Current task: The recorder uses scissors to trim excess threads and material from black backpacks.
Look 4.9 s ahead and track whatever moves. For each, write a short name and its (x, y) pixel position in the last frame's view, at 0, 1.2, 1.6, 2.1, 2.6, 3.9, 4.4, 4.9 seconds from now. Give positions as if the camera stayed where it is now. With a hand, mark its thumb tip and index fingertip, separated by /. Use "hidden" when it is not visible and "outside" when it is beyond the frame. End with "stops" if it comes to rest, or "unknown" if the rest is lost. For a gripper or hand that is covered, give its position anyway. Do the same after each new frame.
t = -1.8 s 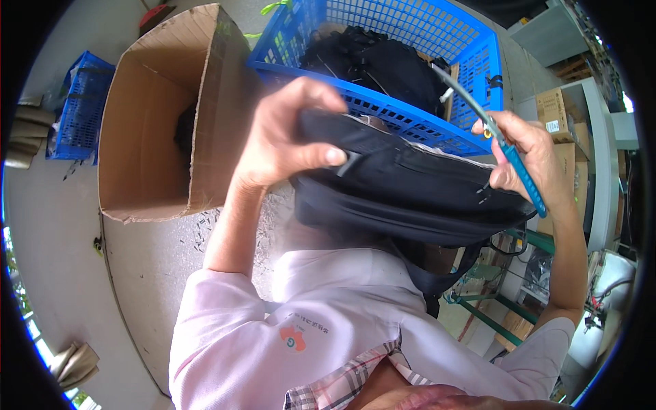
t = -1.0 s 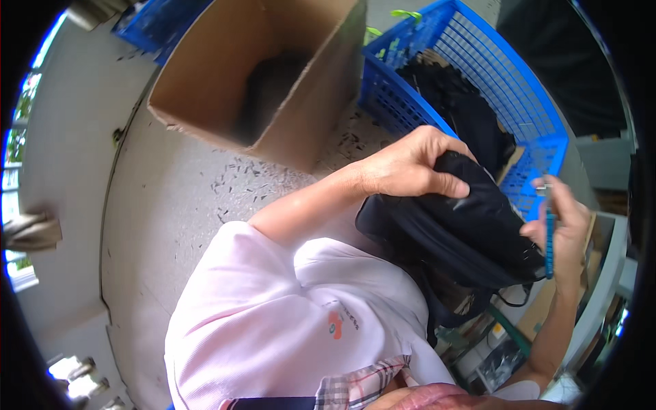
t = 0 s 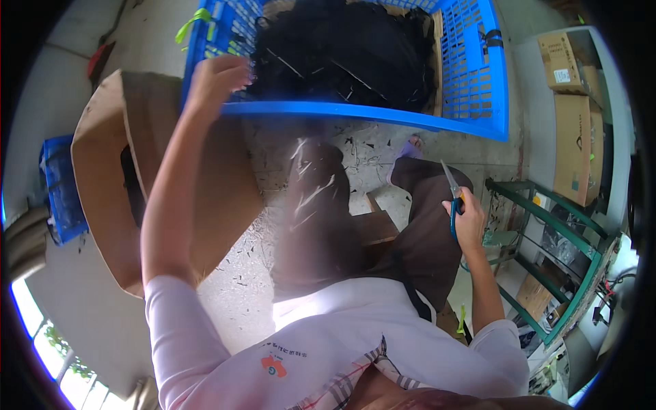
scissors with blue and yellow handles: (456, 197) (535, 225) (519, 240) (518, 281) (502, 296) (468, 318) (464, 317) (504, 348)
black backpack: (343, 56) (557, 43) (377, 293) (384, 273) (388, 320) (359, 326) (357, 319) (390, 337)
right hand: (446, 205)/(461, 190) (512, 213)/(543, 206) (479, 261)/(504, 221) (488, 298)/(510, 251) (462, 324)/(508, 283) (433, 335)/(471, 312) (431, 334)/(468, 312) (457, 360)/(519, 339)

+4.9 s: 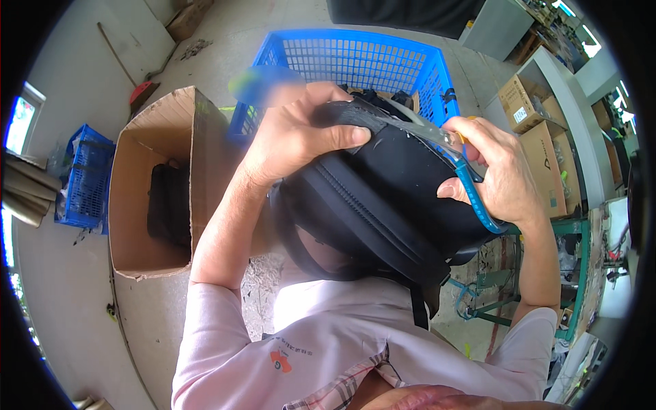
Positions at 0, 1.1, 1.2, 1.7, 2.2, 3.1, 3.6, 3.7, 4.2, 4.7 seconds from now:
scissors with blue and yellow handles: (451, 149) (455, 155) (457, 158) (476, 163) (486, 169) (521, 185) (478, 198) (477, 198) (478, 197) (474, 201)
black backpack: (379, 195) (387, 199) (387, 198) (401, 203) (411, 210) (383, 117) (378, 212) (379, 215) stops
left hand: (366, 138)/(351, 119) (394, 144)/(380, 130) (398, 146)/(385, 131) (420, 165)/(406, 144) (440, 178)/(435, 111) (331, 29)/(334, 25) (417, 184)/(410, 171) (419, 189)/(414, 176) (418, 189)/(402, 175) (414, 192)/(405, 178)
right hand: (436, 196)/(454, 138) (435, 196)/(459, 146) (438, 196)/(461, 150) (463, 195)/(481, 153) (474, 198)/(489, 158) (486, 194)/(496, 164) (460, 236)/(475, 180) (458, 238)/(471, 182) (461, 237)/(476, 191) (458, 237)/(470, 191)

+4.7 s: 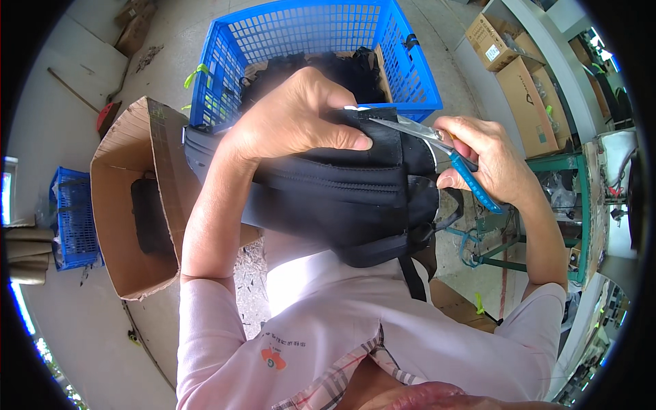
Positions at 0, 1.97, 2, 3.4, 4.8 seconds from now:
scissors with blue and yellow handles: (447, 147) (464, 152) (467, 151) (450, 150) (443, 143)
black backpack: (333, 187) (343, 200) (343, 199) (343, 189) (342, 183)
left hand: (369, 149)/(357, 135) (353, 175)/(331, 155) (354, 176)/(336, 156) (262, 149)/(252, 130) (258, 146)/(251, 126)
right hand: (435, 191)/(440, 137) (462, 194)/(472, 148) (462, 193)/(472, 146) (437, 180)/(429, 145) (443, 179)/(453, 138)

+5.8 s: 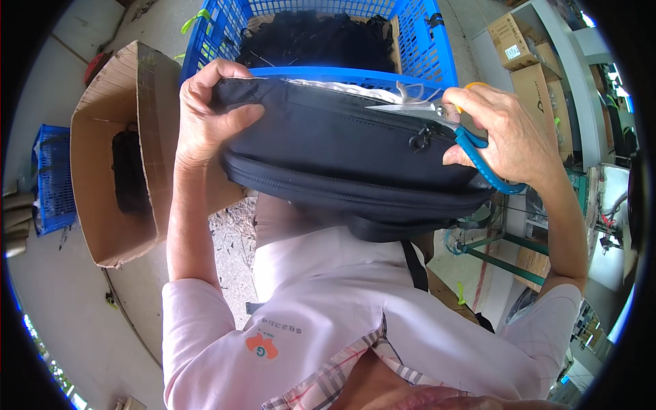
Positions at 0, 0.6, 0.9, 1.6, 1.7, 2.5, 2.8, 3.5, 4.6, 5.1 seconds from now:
scissors with blue and yellow handles: (451, 119) (436, 117) (433, 115) (395, 109) (394, 111) (372, 111) (366, 108) (383, 91) (321, 95) (323, 100)
black backpack: (354, 154) (347, 158) (347, 160) (337, 160) (336, 163) (322, 165) (322, 166) (323, 159) (320, 166) (328, 172)
left hand: (258, 111)/(248, 82) (263, 120)/(247, 91) (263, 122)/(252, 93) (271, 137)/(256, 100) (270, 137)/(256, 103) (274, 142)/(260, 109) (279, 137)/(263, 104) (261, 126)/(256, 100) (272, 134)/(268, 112) (280, 132)/(280, 113)
right hand: (448, 158)/(461, 113) (430, 158)/(446, 113) (428, 157)/(442, 115) (389, 150)/(404, 102) (390, 153)/(402, 107) (371, 161)/(374, 103) (364, 159)/(369, 105) (371, 137)/(382, 91) (326, 142)/(337, 97) (322, 151)/(336, 106)

